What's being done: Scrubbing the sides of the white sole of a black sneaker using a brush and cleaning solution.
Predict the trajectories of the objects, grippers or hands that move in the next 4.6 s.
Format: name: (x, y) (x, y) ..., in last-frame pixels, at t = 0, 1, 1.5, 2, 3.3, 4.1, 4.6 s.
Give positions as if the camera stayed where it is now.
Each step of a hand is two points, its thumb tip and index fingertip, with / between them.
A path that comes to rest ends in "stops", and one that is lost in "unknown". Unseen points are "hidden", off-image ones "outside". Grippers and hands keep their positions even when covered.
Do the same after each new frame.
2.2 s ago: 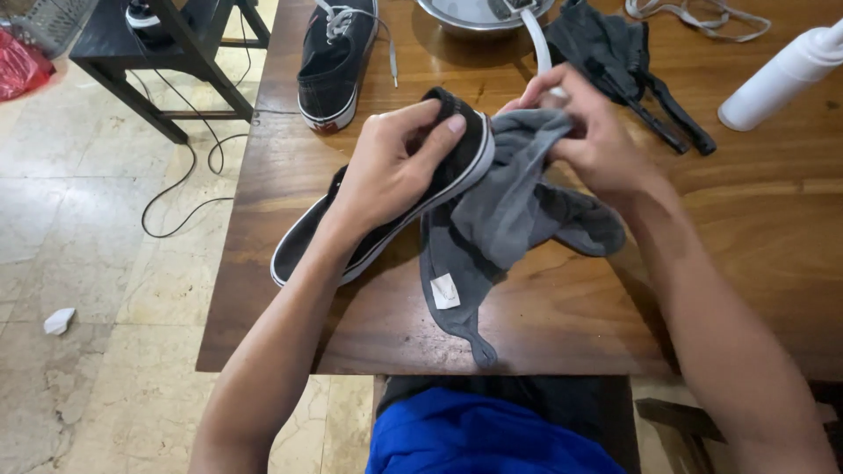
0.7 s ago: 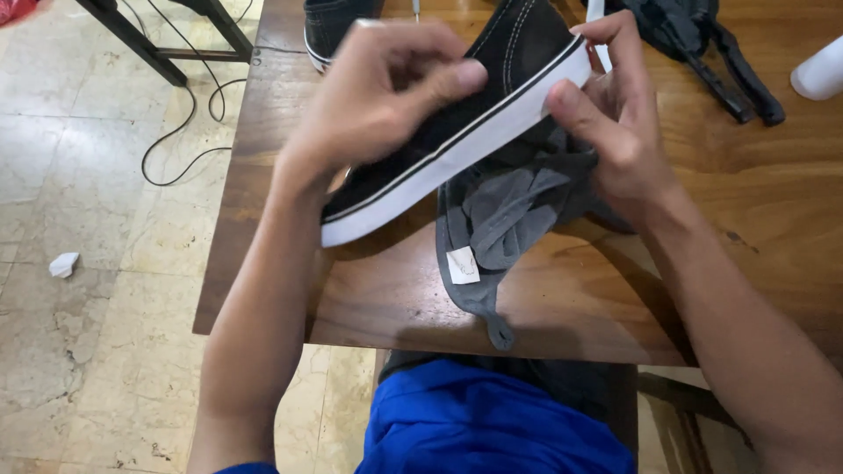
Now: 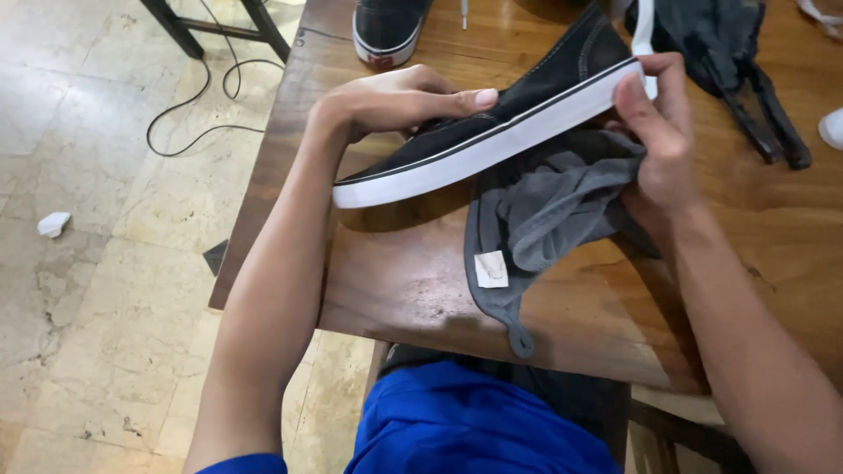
black sneaker with white sole: (494, 129) (507, 126) (520, 84) (515, 67) (512, 74) (531, 73) (516, 67)
white pump bottle: (832, 128) (832, 128) (832, 128) (814, 90) (594, 96) outside hidden
left hand: (498, 98)/(444, 137) (503, 126)/(483, 145) (502, 92)/(486, 122) (505, 48)/(504, 99) (513, 33)/(514, 88) (538, 46)/(527, 104) (523, 43)/(518, 100)
right hand: (626, 77)/(632, 81) (636, 86)/(642, 66) unknown

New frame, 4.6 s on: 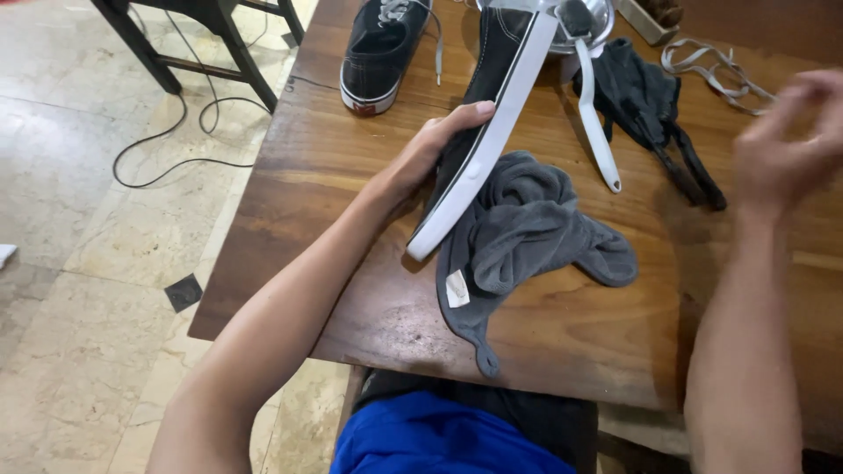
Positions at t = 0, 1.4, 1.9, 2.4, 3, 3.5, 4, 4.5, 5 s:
black sneaker with white sole: (485, 125) (501, 132) (504, 133) (512, 132) (509, 134) (510, 135) (511, 142) (437, 108) (451, 111)
black brush: (694, 165) (618, 155) (618, 152) (622, 166) (617, 166) (620, 145) (614, 163) (554, 2) (525, 18)
left hand: (490, 107)/(486, 151) (505, 136)/(500, 139) (510, 135)/(499, 139) (516, 139)/(504, 138) (514, 137)/(493, 136) (518, 141)/(492, 149) (515, 143)/(494, 151) (423, 81)/(455, 123) (440, 74)/(464, 111)
right hand: (763, 97)/(750, 96) (539, 153)/(558, 166) (538, 133)/(563, 171) (535, 137)/(554, 183) (541, 139)/(552, 174) (542, 127)/(560, 172) (549, 137)/(560, 173) (560, 29)/outside (526, 26)/outside

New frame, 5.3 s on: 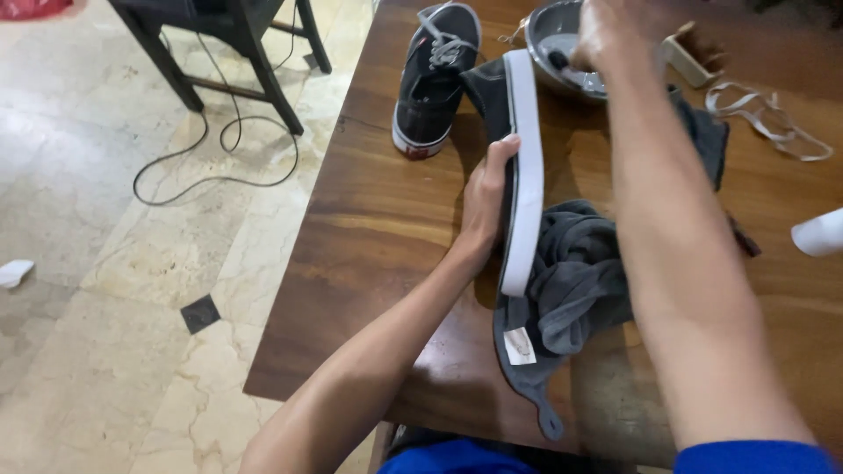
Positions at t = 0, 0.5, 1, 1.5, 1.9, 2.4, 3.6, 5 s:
black sneaker with white sole: (519, 165) (523, 164) (547, 183) (559, 193) stops
black brush: (577, 58) outside (678, 154) (679, 203) (644, 228) (692, 210) (691, 211) (667, 243)
left hand: (513, 135)/(528, 161) (518, 138)/(542, 178) (563, 156)/(561, 197) (571, 179)/(558, 200) (592, 184)/(555, 195) (578, 177)/(546, 188) (582, 188)/(542, 185) (584, 188)/(548, 192)
right hand: (567, 61)/(587, 36) (652, 17)/(661, 5) (650, 148)/(651, 151) (602, 201)/(614, 212) (594, 205)/(613, 236) (615, 191)/(626, 228) (614, 187)/(627, 229) (606, 219)/(618, 259)

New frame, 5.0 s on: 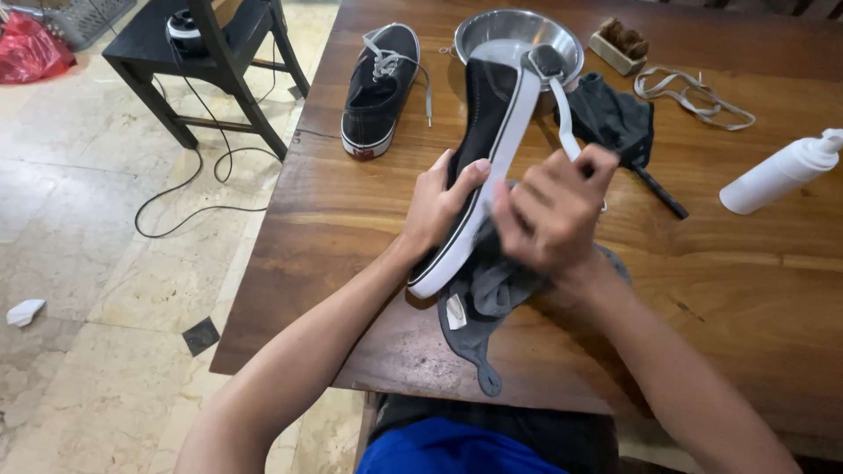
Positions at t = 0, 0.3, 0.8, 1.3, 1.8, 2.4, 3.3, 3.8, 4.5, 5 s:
black sneaker with white sole: (479, 171) (481, 170) (494, 172) (488, 171) (498, 173) (487, 170) (475, 171) (486, 168) (482, 169) (489, 170)
black brush: (553, 195) (569, 180) (554, 192) (576, 177) (559, 190) (564, 196) (552, 186) (597, 168) (589, 168) (558, 188)
right hand: (500, 180)/(519, 215) (506, 168)/(522, 203) (496, 177)/(517, 213) (503, 163)/(515, 202) (496, 181)/(516, 214) (498, 187)/(518, 223) (495, 176)/(515, 208) (523, 153)/(543, 189) (516, 155)/(534, 194) (502, 171)/(523, 207)

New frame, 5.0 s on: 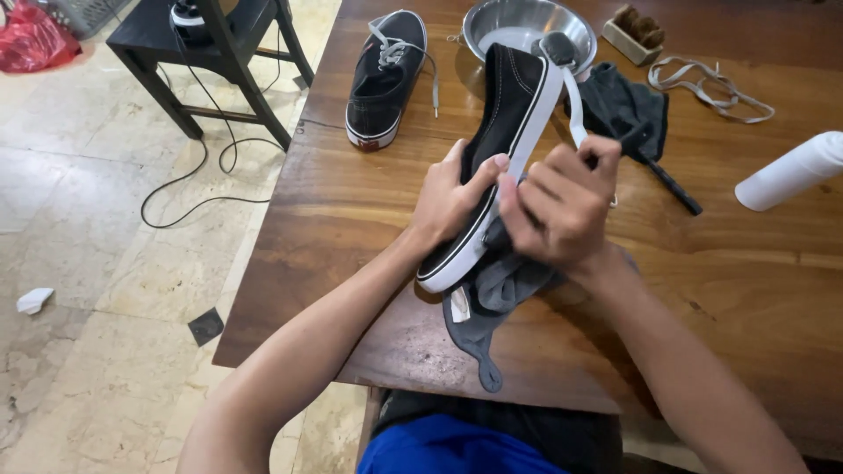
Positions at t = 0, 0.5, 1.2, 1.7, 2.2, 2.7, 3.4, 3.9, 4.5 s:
black brush: (569, 182) (593, 164) (602, 158) (565, 186) (569, 182) (595, 160) (580, 174) (615, 160) (578, 169)
right hand: (510, 164)/(531, 202) (534, 146)/(550, 184) (536, 139)/(557, 178) (513, 160)/(539, 204) (512, 159)/(539, 200) (535, 141)/(556, 182) (515, 160)/(535, 195) (529, 151)/(548, 187) (514, 152)/(533, 190)

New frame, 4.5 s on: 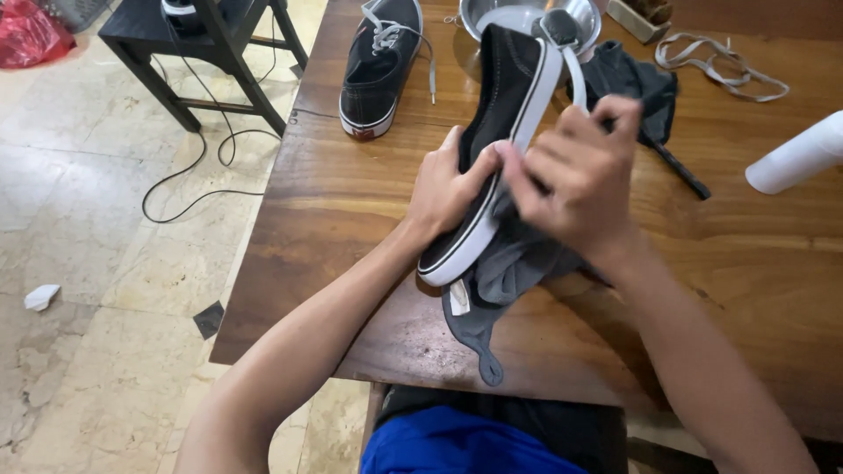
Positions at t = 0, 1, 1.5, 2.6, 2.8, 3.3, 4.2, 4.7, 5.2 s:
black brush: (582, 153) (563, 171) (619, 136) (622, 136) (574, 177) (617, 140) (615, 145) (580, 172) (578, 169)
right hand: (514, 137)/(534, 177) (489, 158)/(516, 191) (528, 124)/(546, 160) (539, 122)/(550, 155) (501, 158)/(526, 196) (541, 116)/(558, 157) (542, 123)/(555, 166) (503, 160)/(527, 197) (511, 151)/(536, 188)

